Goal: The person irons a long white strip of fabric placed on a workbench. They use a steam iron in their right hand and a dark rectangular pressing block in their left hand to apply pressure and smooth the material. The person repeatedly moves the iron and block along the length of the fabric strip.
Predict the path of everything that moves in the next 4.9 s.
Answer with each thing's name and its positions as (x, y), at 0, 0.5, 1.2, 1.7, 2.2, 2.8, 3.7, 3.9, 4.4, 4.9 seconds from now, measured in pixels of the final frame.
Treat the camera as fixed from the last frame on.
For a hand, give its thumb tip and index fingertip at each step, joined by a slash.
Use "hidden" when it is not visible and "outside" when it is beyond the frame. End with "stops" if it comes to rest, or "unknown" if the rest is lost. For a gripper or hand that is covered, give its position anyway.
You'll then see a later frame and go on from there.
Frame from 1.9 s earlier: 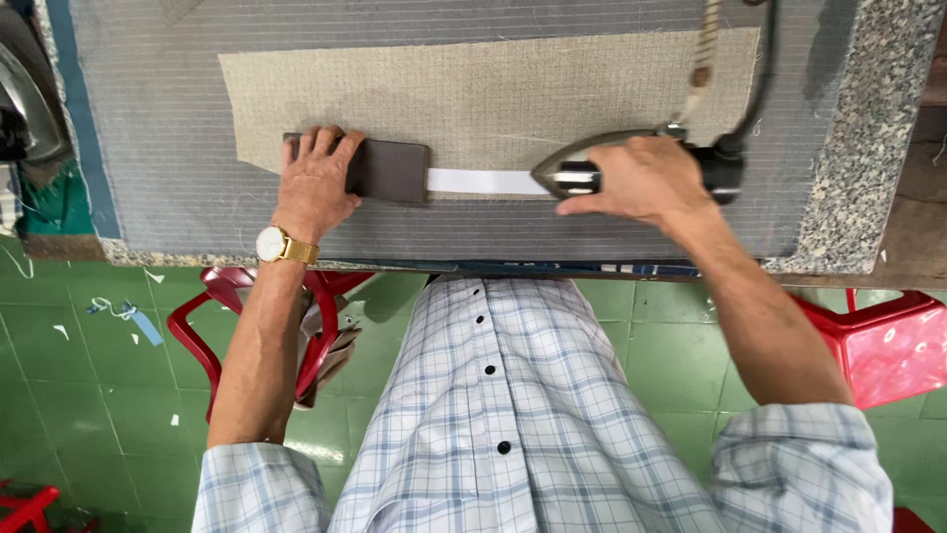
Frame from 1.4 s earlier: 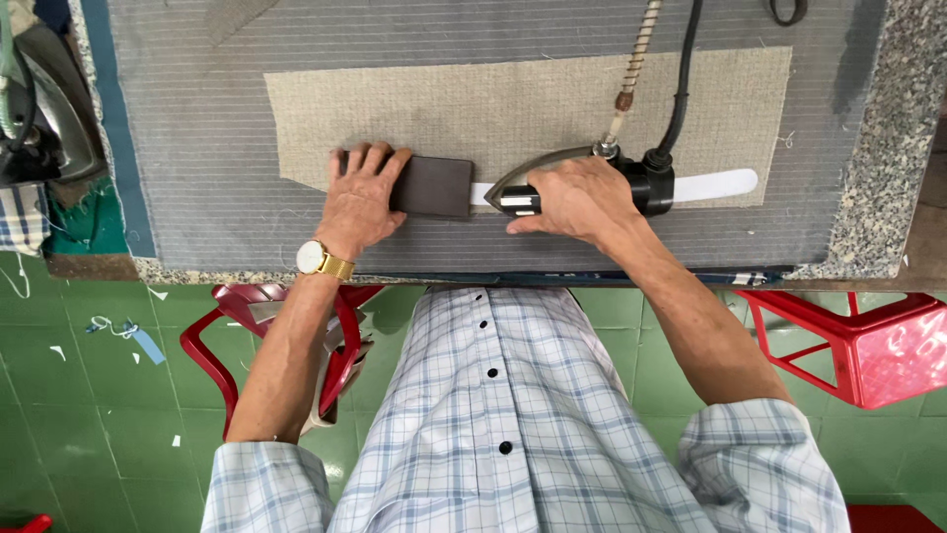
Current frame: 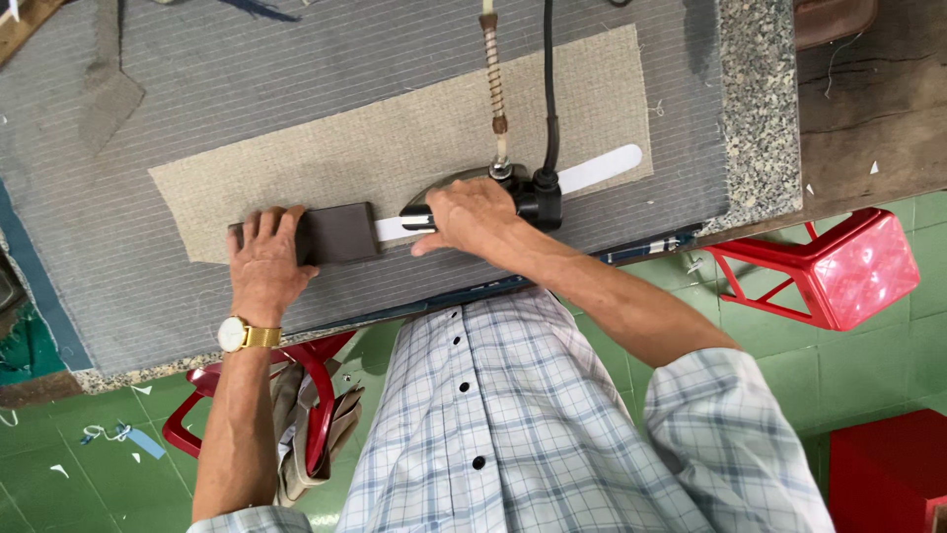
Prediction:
steam iron with black handle and hose: (482, 204) (669, 137) (642, 148) (471, 203) (476, 201) (589, 177) (585, 178) (585, 176) (572, 178) (373, 218)
dark rectangular pressing block: (303, 238) (301, 241) (305, 239) (304, 237) (305, 238) (427, 216) (429, 218) (423, 219) (276, 248) (116, 237)
left hand: (316, 276)/(296, 215) (315, 276)/(297, 212) (317, 271)/(300, 209) (313, 274)/(298, 209) (316, 272)/(296, 210) (431, 247)/(436, 207) (432, 245)/(435, 209) (425, 248)/(428, 210) (284, 275)/(269, 239) (142, 261)/(92, 245)
right hand: (418, 254)/(444, 220) (602, 173)/(636, 150) (587, 202)/(617, 165) (409, 266)/(436, 233) (419, 257)/(442, 226) (524, 213)/(557, 189) (526, 219)/(555, 187) (528, 219)/(556, 187) (520, 229)/(558, 188) (317, 281)/(337, 226)

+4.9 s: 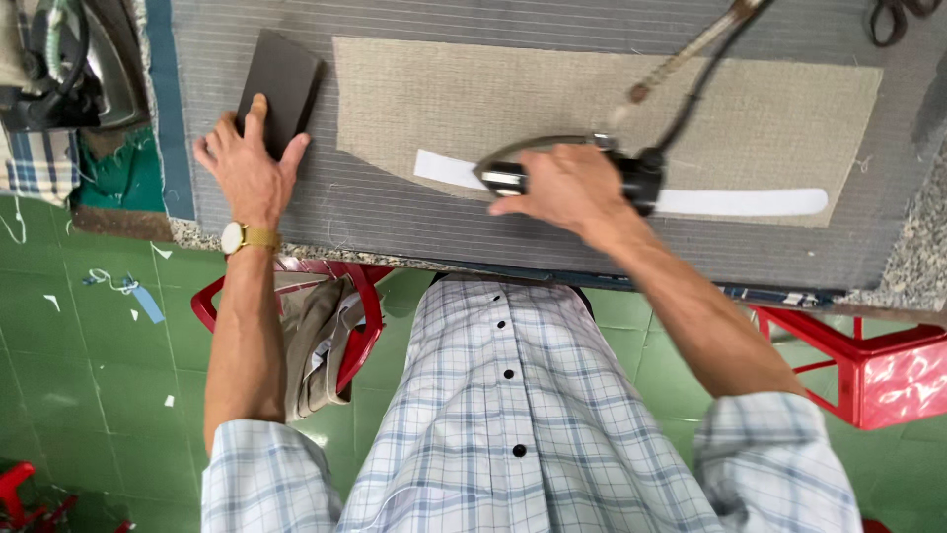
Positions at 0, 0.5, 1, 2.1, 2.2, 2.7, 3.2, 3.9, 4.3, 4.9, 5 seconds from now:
steam iron with black handle and hose: (570, 175) (443, 148) (443, 148) (433, 147) (434, 148) (434, 149) (433, 149) (451, 151) (620, 188) (900, 195) (901, 195)
left hand: (309, 133)/(260, 98) (288, 125)/(253, 97) (286, 125)/(254, 96) (433, 218)/(406, 207) (459, 208)/(421, 190) (454, 194)/(435, 186) (454, 194)/(431, 184) (343, 201)/(338, 196) (354, 194)/(341, 192) (416, 161)/(397, 147) (435, 140)/(416, 120)
right hand: (491, 218)/(520, 169) (358, 190)/(414, 159) (358, 188)/(410, 157) (345, 185)/(392, 162) (345, 188)/(396, 162) (347, 184)/(396, 161) (347, 184)/(396, 159) (376, 201)/(423, 186) (545, 247)/(591, 222) (814, 227)/(841, 201) (818, 229)/(843, 200)

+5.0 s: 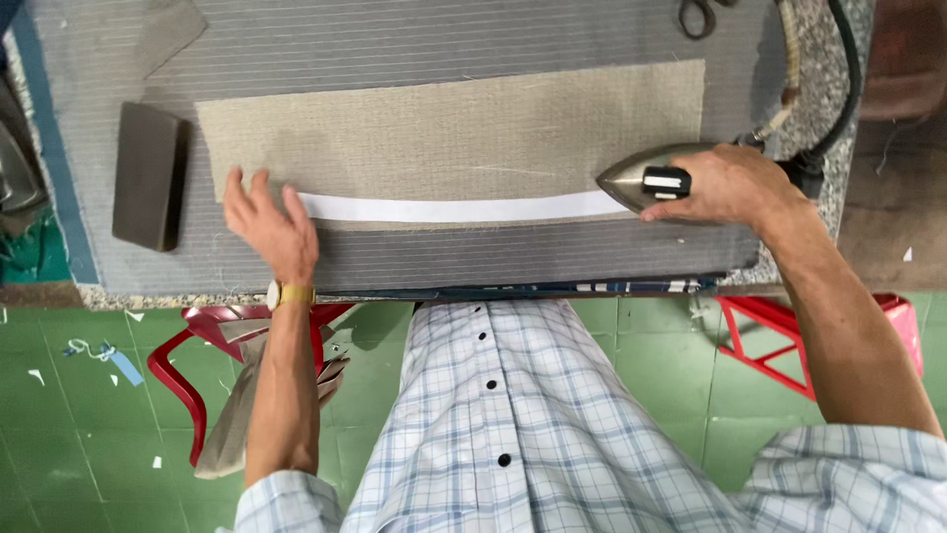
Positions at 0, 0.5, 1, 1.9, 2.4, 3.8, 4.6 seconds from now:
steam iron with black handle and hose: (709, 179) (629, 188) (376, 202) (383, 207) (628, 209) (462, 208) (447, 218)
left hand: (286, 185)/(267, 169) (297, 157)/(283, 142) (287, 132)/(277, 156) (312, 149)/(273, 173) (299, 153)/(285, 150) (401, 134)/(404, 131) (411, 142)/(398, 130)
right hand: (642, 220)/(672, 190) (569, 236)/(590, 201) (317, 263)/(355, 233) (317, 259)/(347, 225) (558, 247)/(592, 226) (375, 261)/(426, 232) (370, 250)/(400, 237)

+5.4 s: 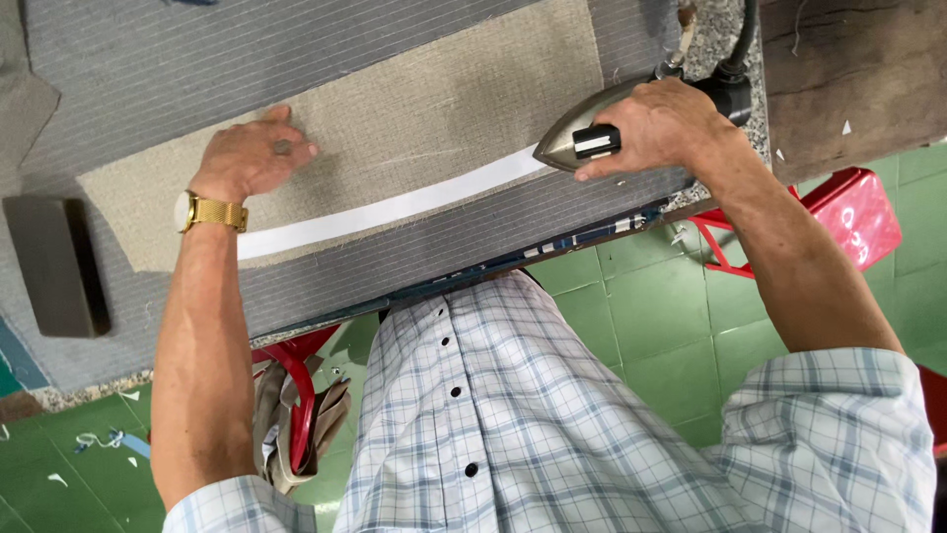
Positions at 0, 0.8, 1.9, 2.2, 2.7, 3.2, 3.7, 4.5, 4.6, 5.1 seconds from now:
steam iron with black handle and hose: (645, 123) (421, 208) (646, 115) (646, 115) (621, 120) (591, 140) (587, 136) (555, 144) stops
right hand: (580, 180)/(605, 136) (369, 287)/(396, 255) (574, 153)/(601, 120) (582, 167)/(613, 133) (556, 185)/(573, 137) (519, 193)/(548, 141) (550, 167)/(569, 146) (534, 153)/(538, 147) (535, 173)/(544, 161) (526, 172)/(538, 162)

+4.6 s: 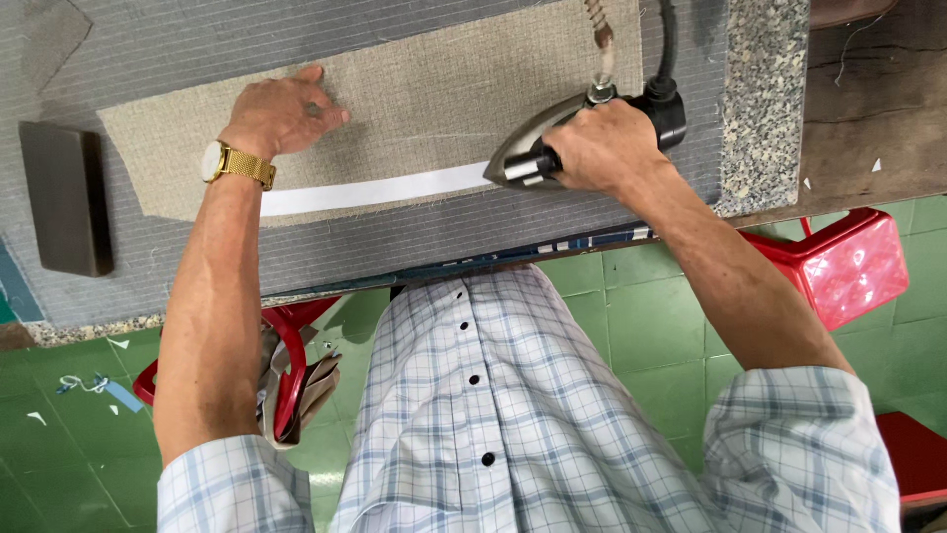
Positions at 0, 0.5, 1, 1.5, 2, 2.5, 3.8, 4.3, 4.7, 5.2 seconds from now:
steam iron with black handle and hose: (587, 139) (582, 144) (644, 125) (599, 147) (581, 147) (687, 137) (403, 189) (502, 174) (548, 163) (631, 137)
left hand: (348, 113)/(332, 119) (349, 113)/(333, 114) (346, 115)/(331, 115) (348, 109)/(334, 113) (347, 113)/(333, 121) (345, 114)/(332, 118) (325, 86)/(322, 86) (323, 85)/(323, 79) stops
right hand: (560, 167)/(570, 156) (550, 165)/(564, 156) (619, 161)/(627, 144) (589, 172)/(591, 174) (557, 155)/(564, 150) (665, 130)/(676, 126) (378, 202)/(384, 211) (468, 204)/(490, 187) (486, 209)/(549, 181) (575, 184)/(629, 136)

